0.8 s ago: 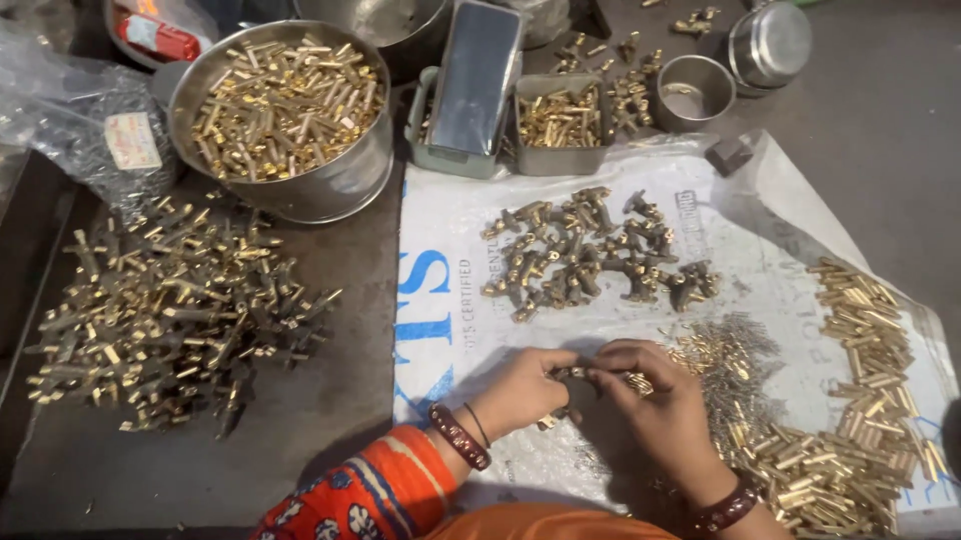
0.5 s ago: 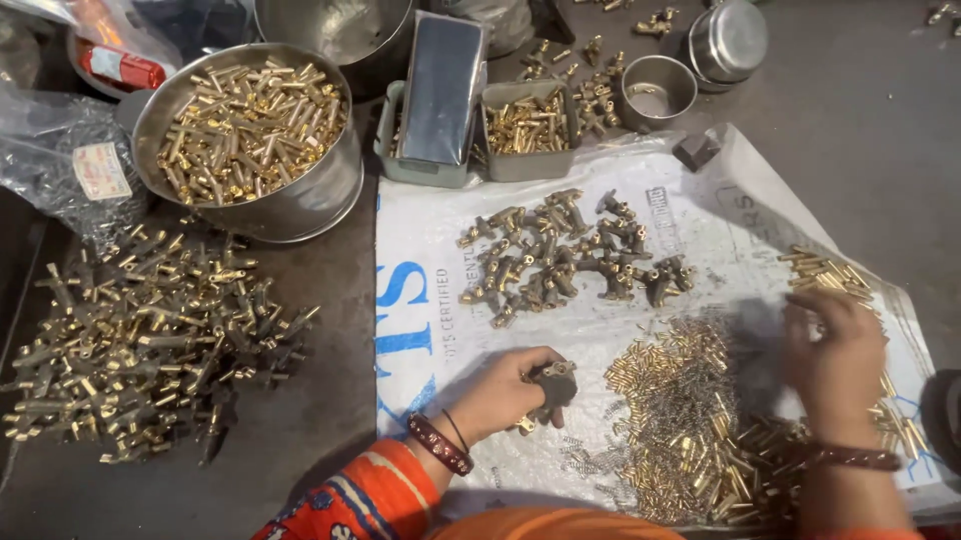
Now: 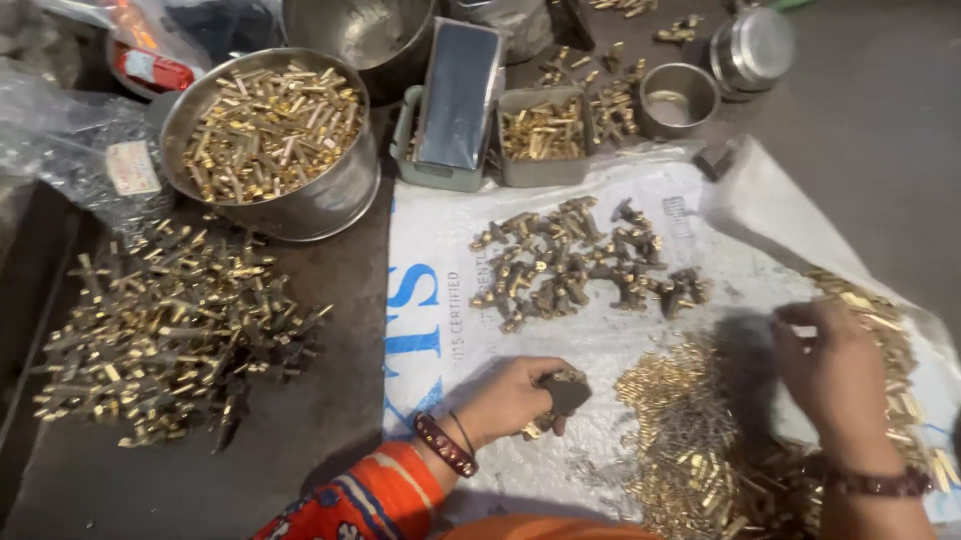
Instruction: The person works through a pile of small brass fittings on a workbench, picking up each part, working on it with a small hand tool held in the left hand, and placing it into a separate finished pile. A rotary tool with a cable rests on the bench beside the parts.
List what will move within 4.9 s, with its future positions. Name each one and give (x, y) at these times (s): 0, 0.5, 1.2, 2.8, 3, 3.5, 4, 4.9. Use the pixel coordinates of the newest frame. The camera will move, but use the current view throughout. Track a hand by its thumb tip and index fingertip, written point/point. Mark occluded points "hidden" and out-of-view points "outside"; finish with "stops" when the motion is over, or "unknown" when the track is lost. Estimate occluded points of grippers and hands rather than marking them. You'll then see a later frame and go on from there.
brass valve fitting with dark flange: (559, 397) (558, 398) (556, 384) (330, 314) (222, 259) (316, 243) stops
brass valve fitting with dark flange: (488, 300) (488, 300) (488, 300) (488, 300) (488, 300) (459, 306) (430, 321) (561, 415)
small brass tube: (803, 332) (564, 373) hidden hidden hidden hidden hidden hidden
left hand: (561, 392)/(583, 387) (558, 399)/(581, 384) (564, 364)/(575, 386) (324, 298)/(320, 287) (249, 279)/(225, 234) (455, 310)/(461, 294) (441, 332)/(452, 310) (561, 433)/(579, 412)
right hand: (774, 327)/(781, 311) (587, 371)/(584, 358) (658, 329)/(658, 313) (593, 382)/(596, 371) (591, 391)/(595, 379) (580, 425)/(581, 411) (509, 484)/(496, 472) (587, 408)/(590, 395)

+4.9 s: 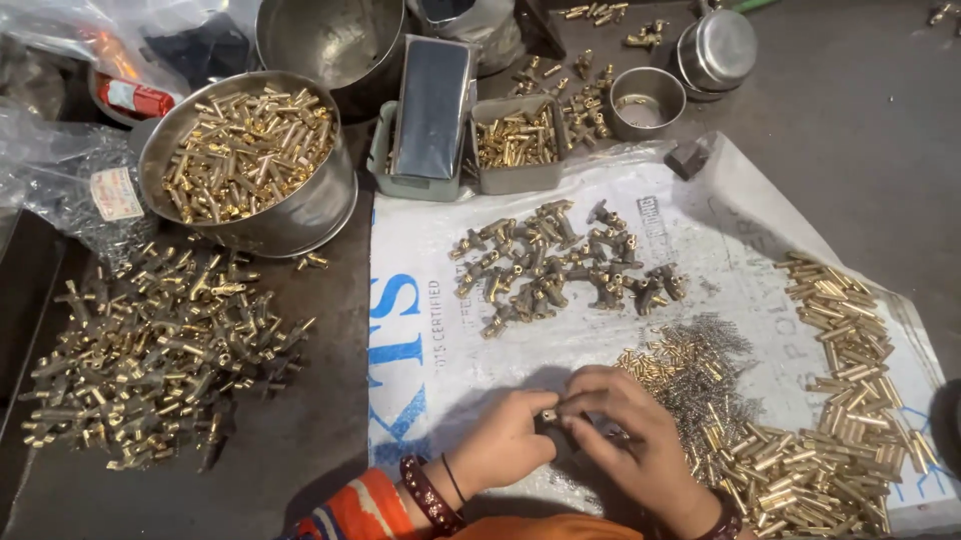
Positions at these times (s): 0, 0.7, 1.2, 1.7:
brass valve fitting with dark flange: (553, 424) (557, 408) (544, 405) (534, 407)
small brass tube: hidden (790, 270) (557, 385) hidden
left hand: (554, 443)/(571, 422) (550, 422)/(585, 408) (545, 418)/(564, 400) (538, 416)/(551, 411)
right hand: (577, 416)/(579, 403) (778, 274)/(784, 266) (580, 381)/(572, 364) (562, 402)/(559, 376)

